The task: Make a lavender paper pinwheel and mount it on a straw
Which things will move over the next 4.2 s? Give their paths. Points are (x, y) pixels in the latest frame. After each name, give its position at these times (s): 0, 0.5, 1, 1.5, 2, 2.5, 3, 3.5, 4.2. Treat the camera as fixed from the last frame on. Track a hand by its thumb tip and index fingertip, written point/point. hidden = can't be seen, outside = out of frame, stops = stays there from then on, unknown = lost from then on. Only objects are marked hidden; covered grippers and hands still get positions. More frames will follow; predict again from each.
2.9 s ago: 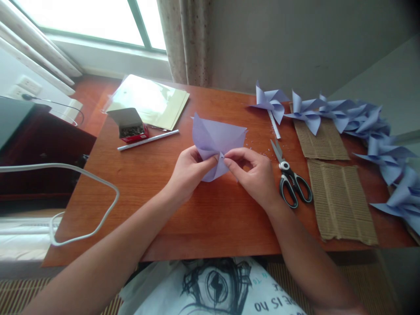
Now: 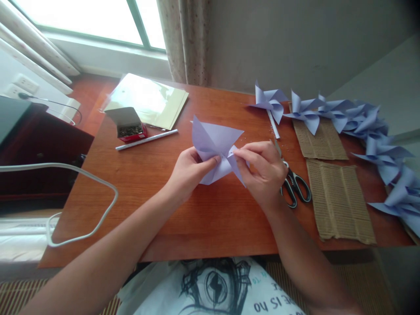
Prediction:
lavender paper pinwheel: (219, 151) (215, 153) (215, 154) (215, 152) (217, 152) (216, 152) (221, 153) (222, 154) (228, 170)
left hand: (226, 158)/(222, 157) (227, 159)/(222, 156) (227, 159)/(224, 154) (225, 158)/(224, 155) (228, 159)/(223, 156) (227, 160)/(222, 157) (226, 159)/(221, 158) (226, 161)/(221, 160) (228, 176)/(227, 174)
right hand: (239, 156)/(231, 155) (233, 161)/(221, 162) (233, 160)/(222, 162) (232, 160)/(222, 162) (231, 160)/(223, 161) (232, 162)/(222, 161) (242, 148)/(250, 134) (246, 146)/(257, 125) (247, 149)/(243, 143)

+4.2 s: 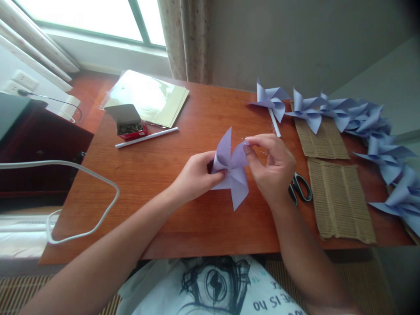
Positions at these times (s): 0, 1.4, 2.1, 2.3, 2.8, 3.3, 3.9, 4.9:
lavender paper pinwheel: (229, 168) (220, 158) (220, 156) (220, 155) (222, 150) (239, 147) (253, 144) (235, 166)
metal thumbtack: hidden hidden hidden hidden hidden hidden (250, 142) (232, 167)
left hand: (228, 175)/(228, 173) (228, 162)/(228, 151) (226, 163)/(224, 154) (225, 164)/(224, 155) (227, 164)/(224, 154) (236, 179)/(237, 147) (233, 177)/(241, 148) (223, 149)/(226, 153)
right hand: (248, 148)/(244, 141) (235, 161)/(224, 163) (233, 158)/(226, 159) (230, 159)/(226, 162) (229, 158)/(225, 159) (239, 151)/(239, 156) (248, 151)/(256, 141) (235, 175)/(236, 159)

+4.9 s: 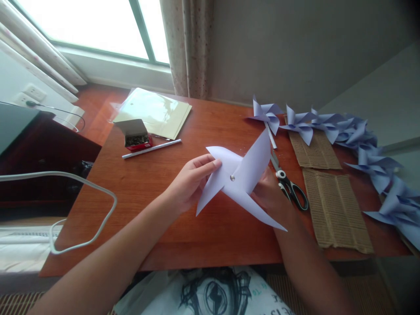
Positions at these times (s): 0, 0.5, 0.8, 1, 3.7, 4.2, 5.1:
lavender paper pinwheel: (235, 177) (238, 163) (228, 157) (223, 160) (234, 170) (234, 171) (218, 159)
metal thumbtack: (232, 178) hidden hidden hidden hidden hidden (250, 159)
left hand: (224, 161)/(227, 164) (227, 165)/(229, 164) (236, 179)/(234, 167) (232, 174)/(228, 168) (233, 172)/(234, 172) (234, 172)/(234, 173) (222, 163)/(217, 166)
right hand: (235, 185)/(236, 170) (233, 167)/(235, 170) (237, 164)/(234, 167) (232, 166)/(229, 168) unknown

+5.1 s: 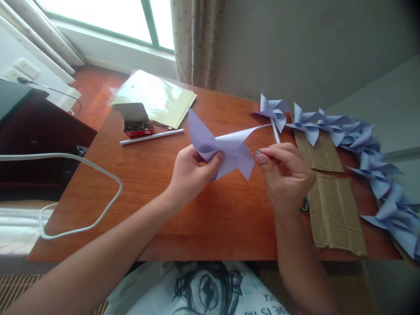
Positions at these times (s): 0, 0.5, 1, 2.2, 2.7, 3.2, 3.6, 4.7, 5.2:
lavender paper pinwheel: (222, 151) (226, 154) (226, 154) (227, 152) (234, 158) (238, 161) (240, 162) (238, 157) (231, 164)
metal thumbtack: (257, 153) (234, 159) (232, 158) (234, 157) (233, 156) (235, 160) (237, 161) hidden hidden
left hand: (226, 155)/(221, 159) (226, 160)/(222, 165) (225, 160)/(222, 166) (230, 162)/(226, 166) (235, 158)/(232, 154) (237, 162)/(238, 161) (237, 162)/(237, 167) (228, 161)/(234, 159) (238, 175)/(233, 173)
right hand: (256, 155)/(256, 153) (237, 160)/(234, 162) (237, 160)/(233, 162) (238, 160)/(234, 163) (253, 149)/(249, 150) (241, 164)/(238, 164) (240, 168)/(242, 170) (234, 163)/(235, 163) (232, 167)/(235, 168)

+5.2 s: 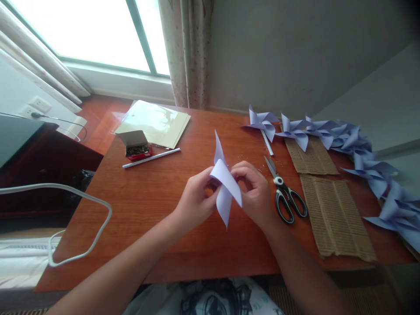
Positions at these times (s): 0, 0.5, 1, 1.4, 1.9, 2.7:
lavender paper pinwheel: (224, 179) (234, 173) (228, 176) stops
left hand: (232, 189)/(227, 187) (221, 175)/(221, 175) (226, 181)/(226, 178) stops
right hand: (226, 182)/(228, 183) (232, 176)/(232, 174) (227, 181)/(228, 179) (226, 182)/(228, 180) stops

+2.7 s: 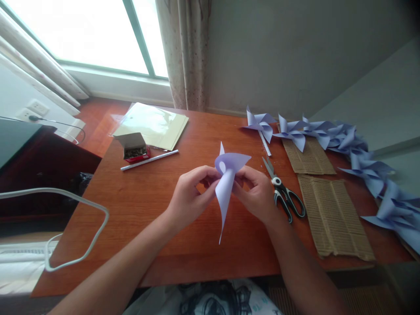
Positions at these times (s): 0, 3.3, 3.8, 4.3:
lavender paper pinwheel: (227, 178) hidden hidden (225, 161)
left hand: (224, 185)/(223, 182) (168, 147)/(171, 153) (170, 146)/(173, 154) (182, 148)/(190, 151)

